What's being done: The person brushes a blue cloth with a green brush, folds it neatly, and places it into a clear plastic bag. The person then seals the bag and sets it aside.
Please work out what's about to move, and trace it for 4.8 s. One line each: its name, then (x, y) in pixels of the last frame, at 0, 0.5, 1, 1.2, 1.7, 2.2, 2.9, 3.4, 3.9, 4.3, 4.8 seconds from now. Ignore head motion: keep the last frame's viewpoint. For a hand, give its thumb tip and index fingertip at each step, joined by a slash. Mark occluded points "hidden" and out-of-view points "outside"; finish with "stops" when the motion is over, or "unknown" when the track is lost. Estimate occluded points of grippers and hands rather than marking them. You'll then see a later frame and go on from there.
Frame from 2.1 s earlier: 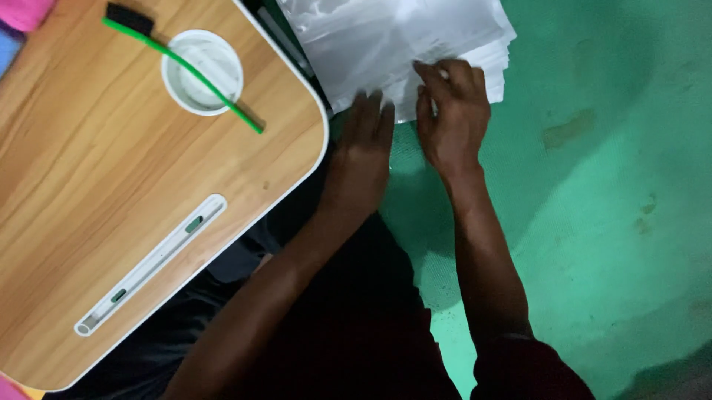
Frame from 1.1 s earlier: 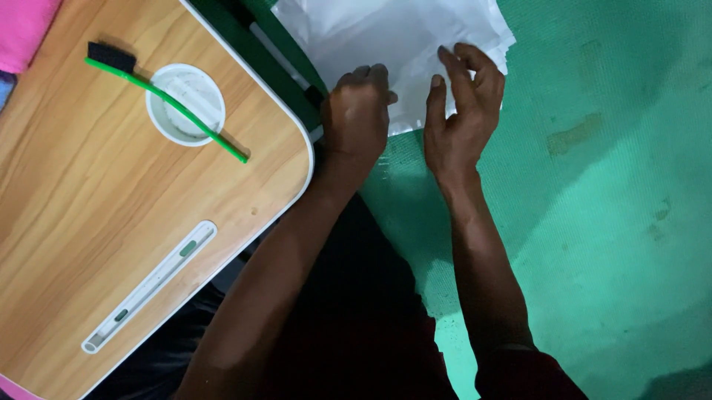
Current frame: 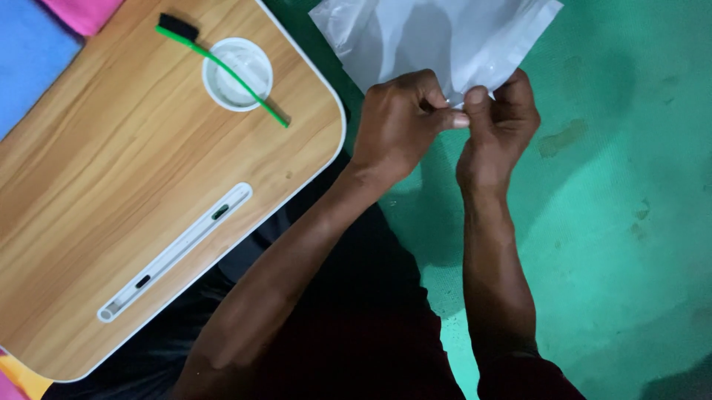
clear and white plastic zip bag: (434, 42) (349, 137) (6, 292) (33, 258) (71, 259) (37, 276) (2, 292) outside (12, 283) (27, 271) (66, 267)
left hand: (468, 114)/(438, 118) (235, 187)/(229, 207) (23, 362)/(28, 366) (52, 317)/(40, 298) (161, 281)/(145, 265) (141, 306)/(120, 304) outside outside outside outside outside
right hand: (476, 88)/(480, 87) (418, 156)/(438, 137) (135, 275)/(148, 276) (158, 230)/(187, 230) (184, 250)/(184, 250) (148, 240)/(43, 241) (61, 285)/outside outside (41, 320)/outside (62, 320)/outside (89, 278)/(5, 291)

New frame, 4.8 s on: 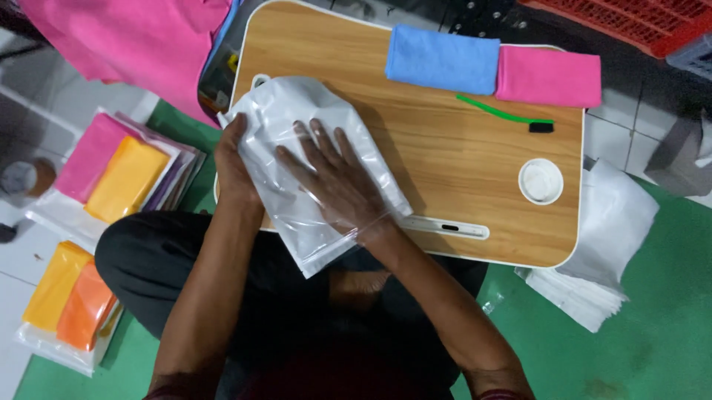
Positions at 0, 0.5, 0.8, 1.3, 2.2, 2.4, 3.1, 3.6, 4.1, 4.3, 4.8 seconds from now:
clear and white plastic zip bag: (315, 172) (307, 146) (305, 136) (302, 128) (289, 129) (307, 126) (340, 170) (306, 149) (316, 182) (333, 209) (308, 125)
left hand: (245, 104)/(269, 100) (252, 100)/(197, 65) (344, 222)/(342, 182) (331, 198)/(339, 189) (295, 198)/(306, 190) (292, 193)/(309, 184) (290, 203)/(296, 182) (303, 200)/(305, 174) (269, 253)/(277, 221) (233, 281)/(251, 252) (291, 190)/(306, 171)
right hand: (302, 187)/(275, 152) (291, 188)/(268, 139) (299, 169)/(280, 132) (297, 148)/(290, 102) (272, 188)/(249, 151) (284, 180)/(268, 145) (297, 285)/(291, 252) (340, 221)/(369, 211) (343, 250)/(347, 252) (382, 285)/(394, 263) (390, 184)/(393, 201)

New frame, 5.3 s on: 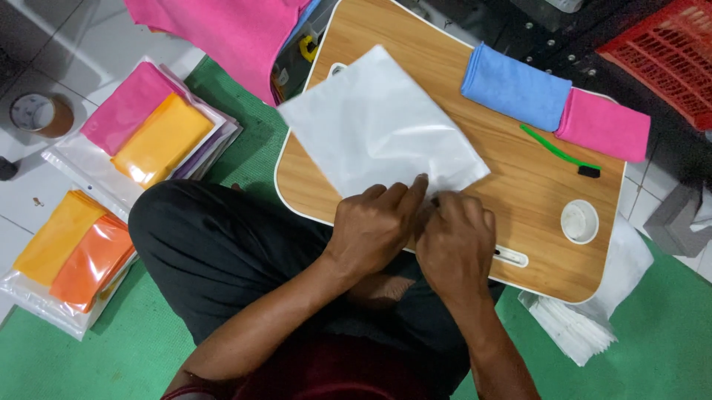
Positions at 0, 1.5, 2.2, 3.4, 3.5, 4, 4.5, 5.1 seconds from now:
clear and white plastic zip bag: (380, 131) (362, 114) (358, 109) (361, 112) (362, 112) (363, 111) (367, 116) (368, 115)
folded blue cloth: (516, 88) (514, 89) (514, 84) (499, 73) (498, 71) (507, 80) (517, 87) (521, 87)
left hand: (411, 199)/(422, 181) (410, 190)/(406, 170) (406, 186)/(400, 170) (407, 188)/(399, 176) (407, 189)/(401, 174) (407, 186)/(400, 173) (410, 191)/(398, 188) (412, 190)/(397, 188)
right hand: (433, 218)/(429, 216) (502, 95)/(505, 53) (503, 90)/(514, 58) (497, 106)/(496, 68) (489, 113)/(496, 67) (506, 96)/(515, 58) (512, 97)/(521, 57) (510, 97)/(530, 74)

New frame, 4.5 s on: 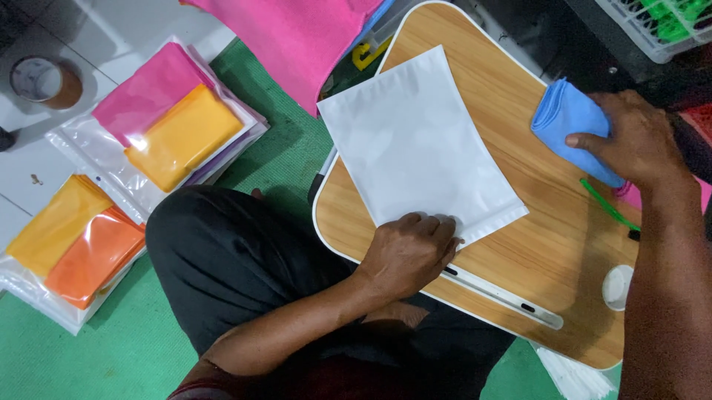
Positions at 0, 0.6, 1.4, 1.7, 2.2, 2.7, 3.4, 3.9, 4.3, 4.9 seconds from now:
clear and white plastic zip bag: (421, 150) (422, 149) (417, 152) (411, 152) (413, 160) (415, 157) (413, 151) (406, 155) (418, 152) (438, 176)
folded blue cloth: (577, 130) (581, 130) (634, 140) (517, 262) (507, 269) (502, 260) (497, 255) (498, 252) (494, 263) (478, 268)
left hand: (457, 241)/(443, 234) (459, 240)/(442, 235) (458, 241)/(447, 230) (455, 241)/(456, 222) (459, 233)/(463, 217) (462, 237)/(469, 217) (454, 230)/(459, 208) (452, 218)/(453, 201) (473, 239)/(473, 215) (486, 277)/(497, 255)
right hand: (570, 141)/(588, 98) (568, 140)/(591, 117) (622, 149)/(642, 123) (509, 244)/(523, 255) (507, 245)/(518, 254) (509, 242)/(522, 252) (498, 238)/(503, 226) (496, 237)/(503, 219) (494, 245)/(503, 235) (488, 258)/(490, 253)

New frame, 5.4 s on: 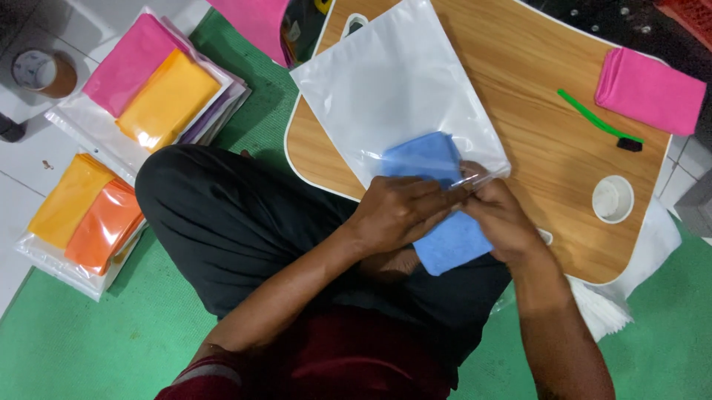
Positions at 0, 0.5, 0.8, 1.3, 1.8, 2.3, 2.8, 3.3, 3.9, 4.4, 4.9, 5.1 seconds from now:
clear and white plastic zip bag: (400, 100) (399, 115) (389, 118) (406, 111) (411, 111) (422, 107) (412, 97) (435, 103) (415, 87) (412, 82) (418, 73) (427, 88)
folded blue cloth: (436, 203) (417, 203) (422, 212) (412, 197) (411, 191) (413, 192) (380, 176) (401, 155) (389, 125) (383, 124) (390, 104) (386, 123)
left hand: (453, 206)/(461, 199) (365, 180)/(299, 142) (348, 159)/(327, 130) (385, 154)/(403, 153) (370, 140)/(398, 146) (350, 120)/(417, 116) (376, 86)/(413, 73) (375, 143)/(331, 85) (436, 142)/(430, 135) (436, 123)/(408, 86) (420, 149)/(414, 95) (358, 155)/(331, 113)
right hand: (455, 200)/(446, 180) (445, 187)/(429, 178) (462, 194)/(445, 166) (439, 183)/(452, 166) (422, 215)/(433, 169) (420, 227)/(440, 155) (363, 196)/(388, 143) (398, 149)/(413, 103) (385, 142)/(395, 102) (414, 111)/(421, 112) (367, 127)/(385, 76) (388, 107)/(407, 72)

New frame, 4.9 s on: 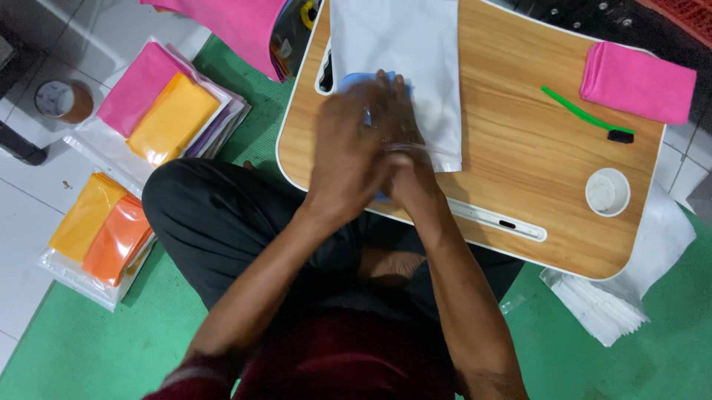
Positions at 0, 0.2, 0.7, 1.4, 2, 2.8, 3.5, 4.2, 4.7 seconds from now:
clear and white plastic zip bag: (397, 80) (405, 94) (409, 92) (409, 102) (416, 102) (413, 108) (384, 117) (380, 125) (384, 128)
folded blue cloth: (373, 111) (369, 130) (372, 129) (372, 133) (392, 116) (388, 87) (355, 106) (352, 111) (355, 112)
left hand: (403, 152)/(392, 102) (341, 161)/(314, 123) (359, 168)/(349, 122) (347, 143)/(350, 118) (375, 175)/(376, 153) (375, 186)/(367, 151) (359, 87)/(370, 86) (338, 83)/(373, 87) (355, 89)/(371, 94)
right hand: (353, 134)/(365, 86) (369, 114)/(386, 80) (372, 110)/(377, 94) (337, 225)/(361, 139) (382, 159)/(378, 117) (375, 140)/(379, 84) (364, 149)/(367, 95) (378, 160)/(355, 107) (377, 159)/(356, 120)

